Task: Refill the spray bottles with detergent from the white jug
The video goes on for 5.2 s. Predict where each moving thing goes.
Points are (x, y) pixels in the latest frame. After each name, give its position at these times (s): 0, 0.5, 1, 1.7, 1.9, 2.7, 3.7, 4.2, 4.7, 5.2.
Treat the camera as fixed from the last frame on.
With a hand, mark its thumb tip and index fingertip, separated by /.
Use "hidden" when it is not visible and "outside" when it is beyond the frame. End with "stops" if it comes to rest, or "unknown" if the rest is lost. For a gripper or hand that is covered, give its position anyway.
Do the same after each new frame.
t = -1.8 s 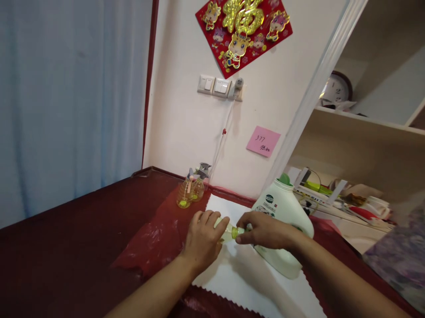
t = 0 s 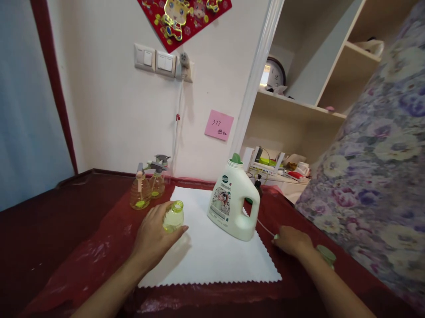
grey and green trigger spray head with tube: (280, 239) (281, 249) stops
white detergent jug with green spout: (233, 200) (233, 200) (230, 204) (228, 202) (228, 206) (226, 215) (224, 209) stops
right hand: (275, 239)/(280, 237) (274, 210)/(273, 213) (248, 194)/(247, 200) (240, 184)/(249, 184) (235, 189)/(244, 183) (223, 210)/(230, 196) (219, 212)/(228, 197) stops

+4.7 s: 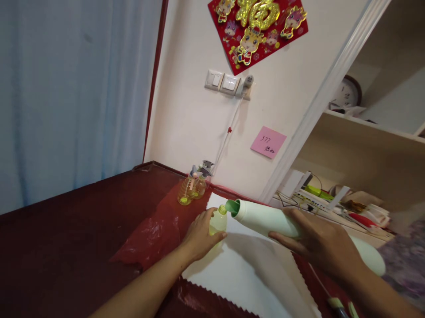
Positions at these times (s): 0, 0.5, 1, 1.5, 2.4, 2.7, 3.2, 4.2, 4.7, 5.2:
white detergent jug with green spout: (300, 232) (299, 232) (299, 233) (299, 232) (302, 231) (303, 230) (304, 228) (305, 225) stops

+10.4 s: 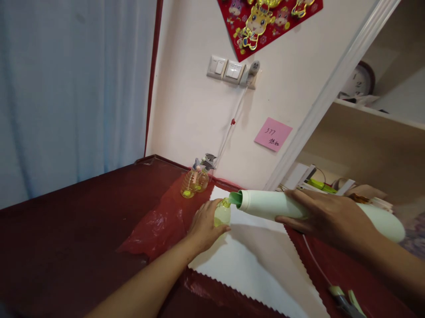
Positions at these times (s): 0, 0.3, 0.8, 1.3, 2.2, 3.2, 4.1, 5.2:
white detergent jug with green spout: (312, 212) (313, 212) (313, 212) (313, 212) (308, 219) (301, 232) (291, 232) (300, 232)
left hand: (228, 227)/(224, 201) (228, 227)/(223, 200) (228, 227)/(224, 201) (228, 226)/(224, 200) (229, 226)/(224, 200) (206, 191)/(208, 190) (209, 193)/(212, 193) (207, 189)/(208, 191)
right hand: (281, 217)/(290, 201) (281, 217)/(290, 202) (282, 217)/(288, 199) (281, 216)/(289, 199) (279, 219)/(289, 206) (321, 225)/(322, 225) (310, 238)/(313, 229) (394, 301)/(388, 291)

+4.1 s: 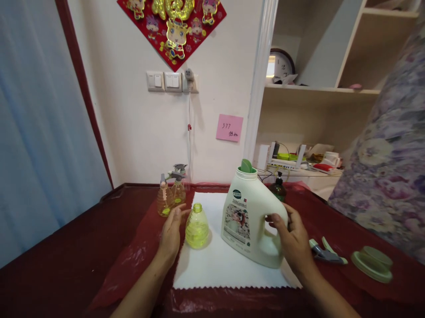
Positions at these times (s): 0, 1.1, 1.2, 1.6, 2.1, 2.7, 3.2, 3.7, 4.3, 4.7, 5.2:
grey and green trigger spray head with tube: (327, 254) (327, 254) (327, 254) (327, 254) (327, 254) (327, 254) (327, 254) (314, 244) (317, 245) (333, 231) (363, 214)
left hand: (178, 208)/(185, 205) (176, 205)/(181, 206) (175, 205)/(180, 204) (173, 206)/(180, 205) (172, 207)/(179, 206) (186, 207)/(189, 204) (226, 191)/(218, 179) (229, 189)/(223, 181) (245, 204)/(228, 186) (245, 205)/(228, 187) (246, 208)/(228, 185)
right hand: (273, 214)/(277, 204) (346, 237)/(343, 231) (358, 236)/(355, 228) (337, 265)/(320, 247) (382, 248)/(373, 237) (345, 251)/(329, 239) (343, 261)/(314, 237) (342, 266)/(303, 241) (327, 252)/(307, 245) (333, 236)/(320, 229) (353, 214)/(349, 204)

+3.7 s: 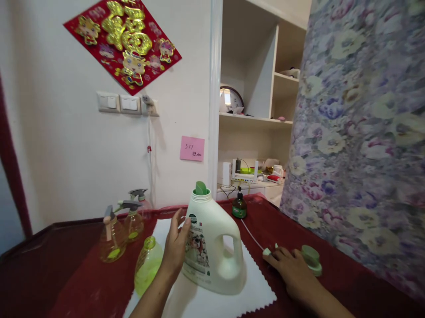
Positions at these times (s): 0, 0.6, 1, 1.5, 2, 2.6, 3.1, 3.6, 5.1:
translucent yellow-green bottle: (148, 268) (148, 268) (148, 268) (148, 268) (147, 276) (145, 282) (147, 284) stops
grey and green trigger spray head with tube: (271, 257) (273, 259) (279, 242) (289, 225) (216, 245) (131, 240) (126, 248) (129, 260) (112, 274)
left hand: (187, 216)/(183, 208) (202, 232)/(188, 212) (202, 232)/(188, 213) (203, 236)/(187, 212) (155, 271)/(142, 240) (155, 301)/(149, 261) (155, 310)/(151, 263) (159, 309)/(152, 262) (158, 311)/(153, 261)
right hand: (293, 275)/(263, 256) (280, 263)/(266, 260) (280, 246)/(272, 241) (285, 225)/(283, 215) (222, 240)/(218, 219) (153, 229)/(166, 229) (147, 242)/(155, 243) (146, 257)/(150, 259) (137, 249)/(135, 240)

